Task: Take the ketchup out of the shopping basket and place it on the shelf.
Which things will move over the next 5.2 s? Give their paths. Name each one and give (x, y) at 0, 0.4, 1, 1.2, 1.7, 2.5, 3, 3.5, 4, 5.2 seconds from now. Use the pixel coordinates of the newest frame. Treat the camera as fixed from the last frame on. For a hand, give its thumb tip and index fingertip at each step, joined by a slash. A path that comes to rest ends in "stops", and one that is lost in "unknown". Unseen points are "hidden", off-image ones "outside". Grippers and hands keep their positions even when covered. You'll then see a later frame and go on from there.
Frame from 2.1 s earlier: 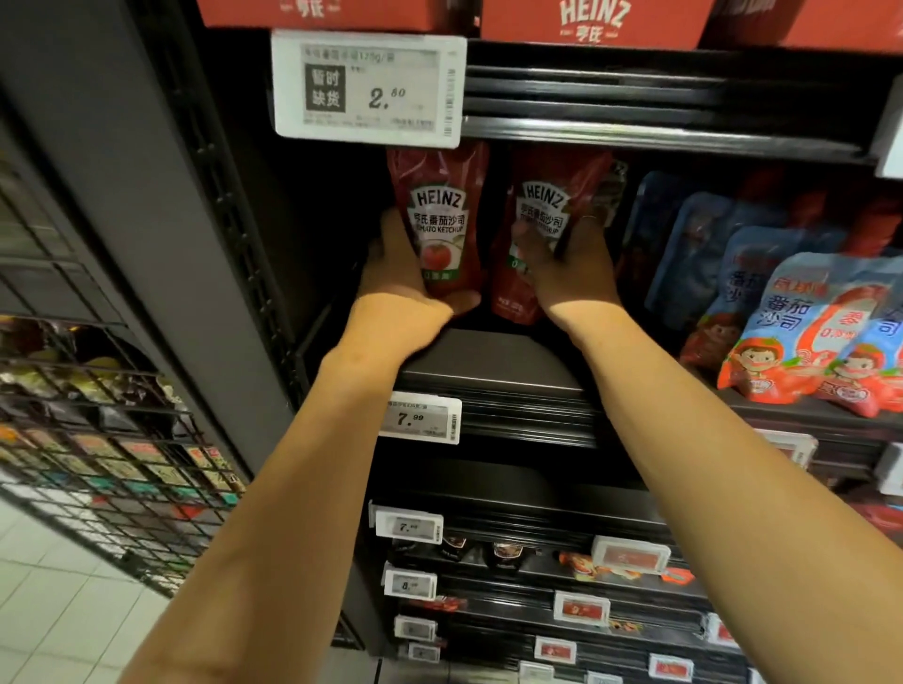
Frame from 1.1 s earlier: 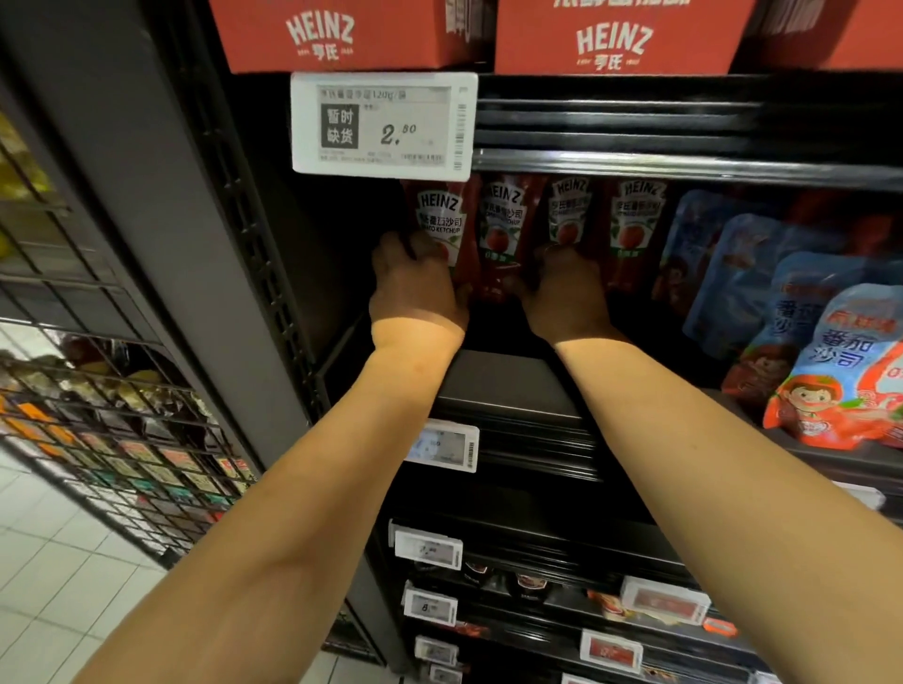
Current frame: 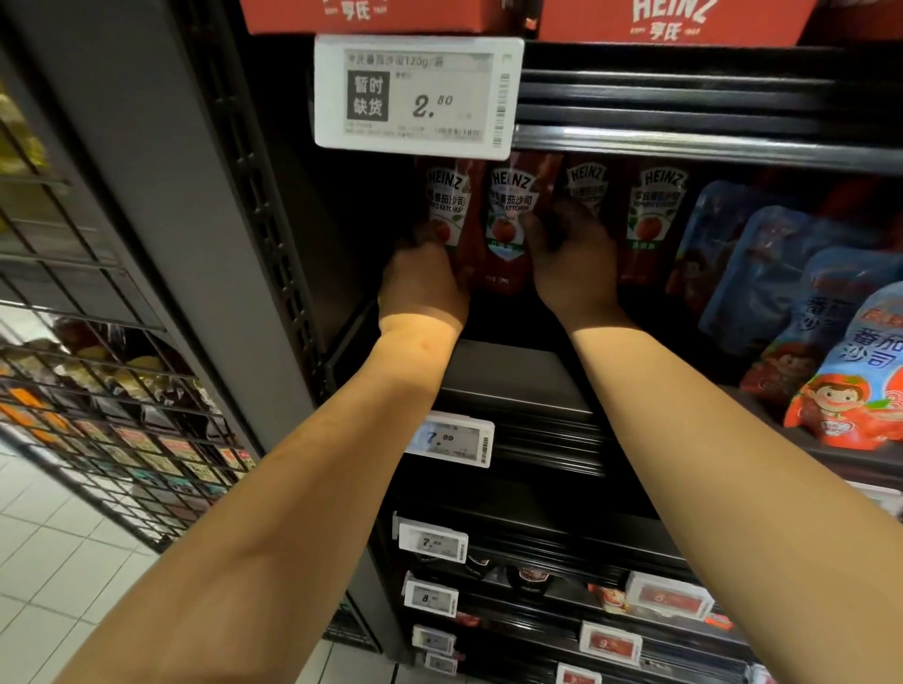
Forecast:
red Heinz ketchup pouch: hidden hidden hidden hidden hidden outside outside outside outside (542, 526)
left hand: (462, 270)/(421, 234) (453, 285)/(437, 274) (418, 426)/(432, 419) (368, 523)/(377, 519) outside outside outside outside outside (644, 613)/(576, 491)
right hand: (524, 214)/(541, 207) (511, 271)/(536, 252) (633, 411)/(639, 382) (684, 631)/(692, 589) outside outside outside outside outside outside/(610, 673)

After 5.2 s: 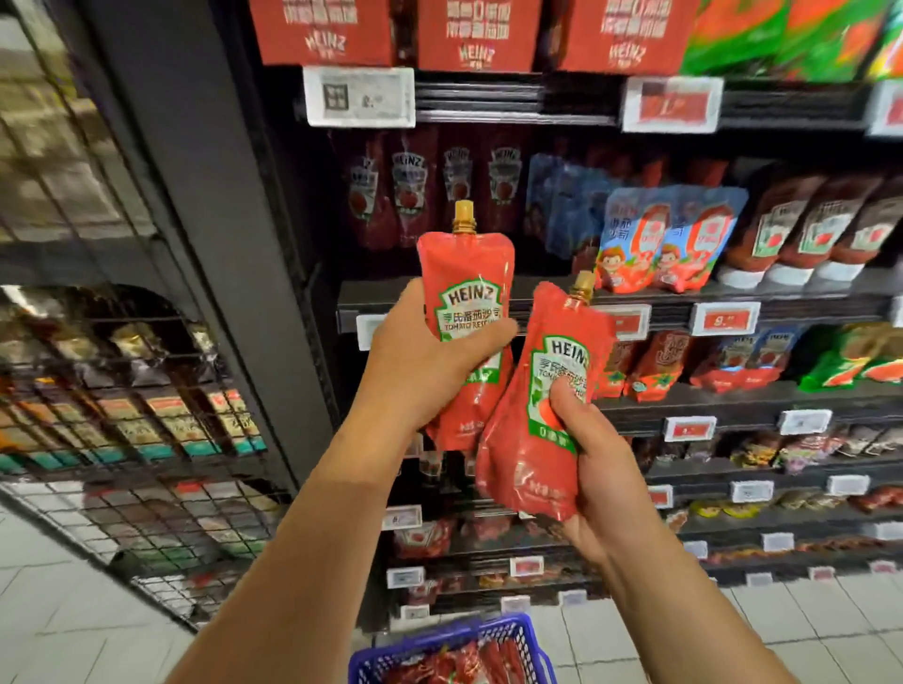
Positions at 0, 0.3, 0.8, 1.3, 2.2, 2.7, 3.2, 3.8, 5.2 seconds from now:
red Heinz ketchup pouch: (467, 331) (422, 296) (435, 253) (453, 216) (445, 200) (453, 197) (464, 189) (471, 189) (471, 193)
red Heinz ketchup pouch: (550, 399) (498, 354) (538, 274) (542, 252) (498, 201) (513, 187) (514, 186) (517, 181) (520, 181)
left hand: (513, 317)/(479, 295) (442, 285)/(422, 259) (440, 212)/(429, 228) (460, 171)/(426, 171) (458, 215)/(423, 166) (465, 228)/(432, 182) (462, 226)/(444, 196) (462, 240)/(451, 219) (413, 241)/(345, 205)
right hand: (549, 384)/(510, 377) (490, 331)/(466, 337) (535, 240)/(522, 255) (548, 214)/(533, 242) (505, 174)/(503, 171) (491, 174)/(534, 163) (486, 209)/(546, 175) (492, 240)/(528, 184) (465, 228)/(528, 191)

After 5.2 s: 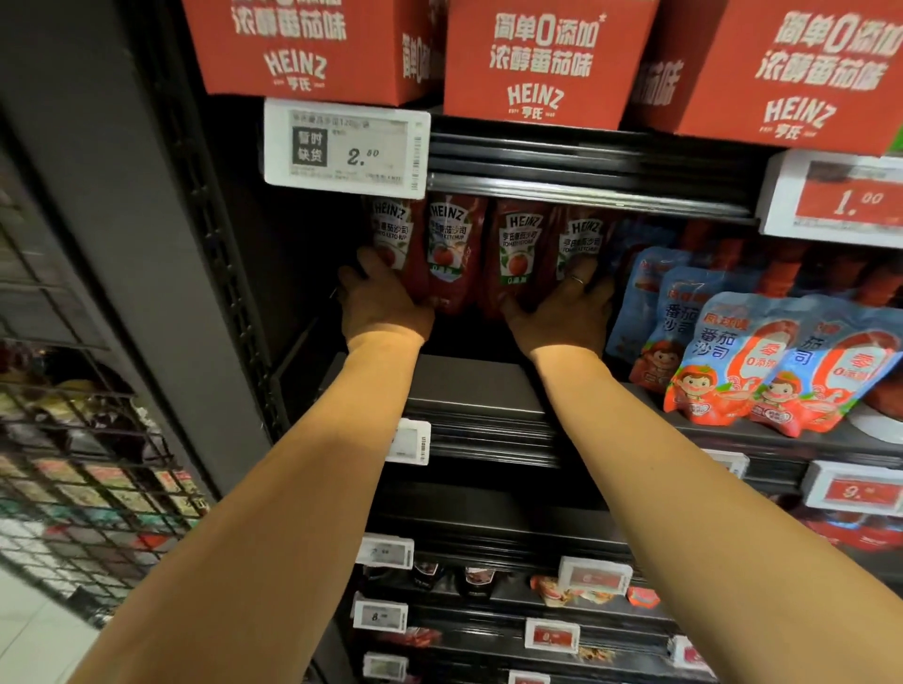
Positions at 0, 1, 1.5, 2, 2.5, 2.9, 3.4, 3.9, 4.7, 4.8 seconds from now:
left hand: (436, 304)/(361, 254) (401, 343)/(400, 342) (338, 602)/(338, 584) outside outside outside outside outside outside outside
right hand: (502, 297)/(588, 260) (562, 394)/(561, 399) (609, 629)/(601, 616) outside outside outside outside outside outside outside

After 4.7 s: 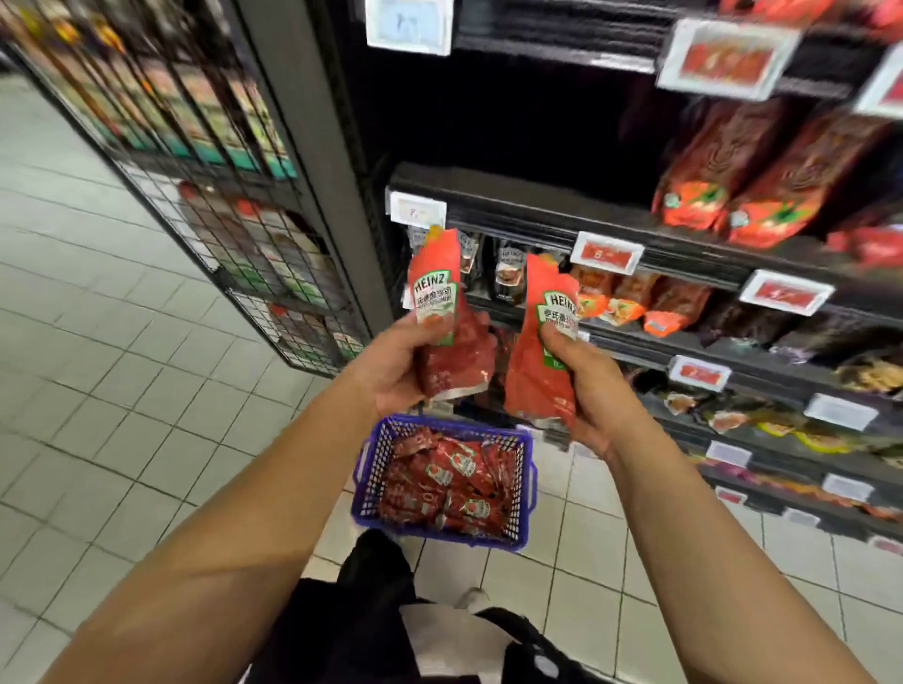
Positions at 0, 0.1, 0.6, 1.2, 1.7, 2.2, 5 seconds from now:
red Heinz ketchup pouch: (444, 313) (453, 279) (407, 105) outside outside outside outside
red Heinz ketchup pouch: (546, 341) (566, 313) (544, 142) outside outside outside outside
left hand: (459, 322)/(475, 313) (455, 262)/(483, 281) (422, 44)/(444, 92) outside outside outside outside
right hand: (539, 331)/(521, 337) (546, 306)/(535, 308) (503, 154)/(517, 149) outside outside outside outside

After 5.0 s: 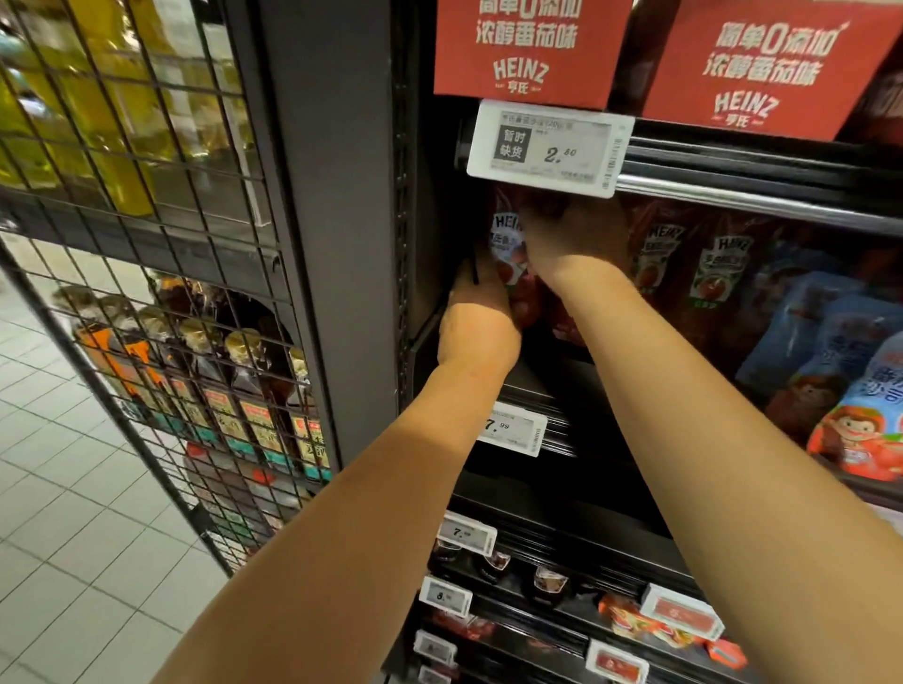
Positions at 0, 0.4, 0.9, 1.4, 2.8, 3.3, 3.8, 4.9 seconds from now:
red Heinz ketchup pouch: (562, 289) (594, 266) (577, 262) (578, 252) stops
left hand: (517, 316)/(479, 243) (507, 327)/(479, 253) (511, 324)/(482, 262) (501, 351)/(494, 335) outside outside outside outside
right hand: (523, 192)/(545, 171) (575, 319)/(619, 305) (566, 325)/(600, 300) (679, 381)/(690, 380) outside outside outside outside

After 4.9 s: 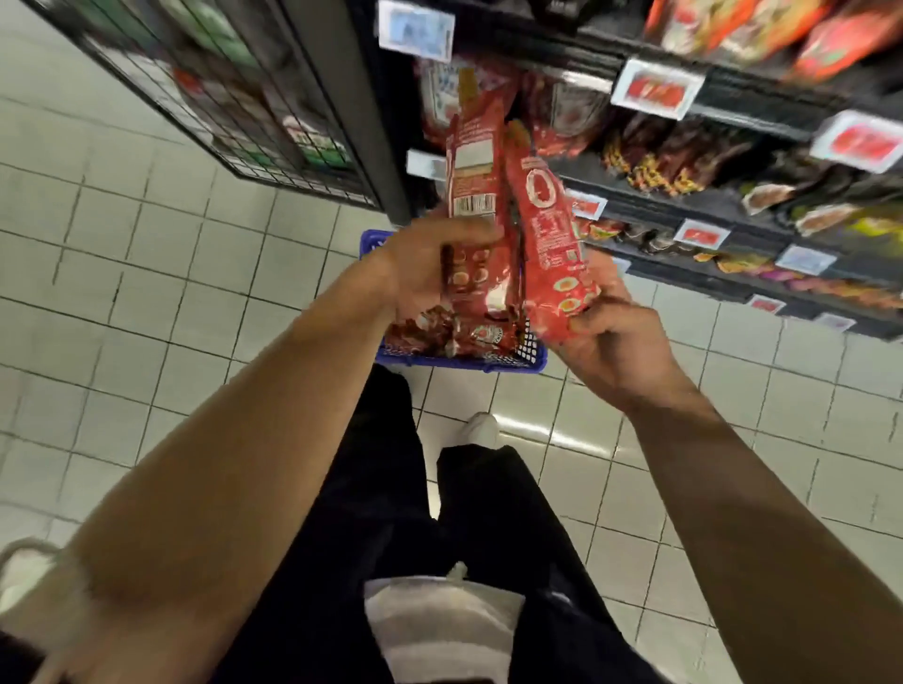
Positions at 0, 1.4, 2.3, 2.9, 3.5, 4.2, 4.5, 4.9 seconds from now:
red Heinz ketchup pouch: (478, 212) outside hidden hidden hidden hidden hidden hidden

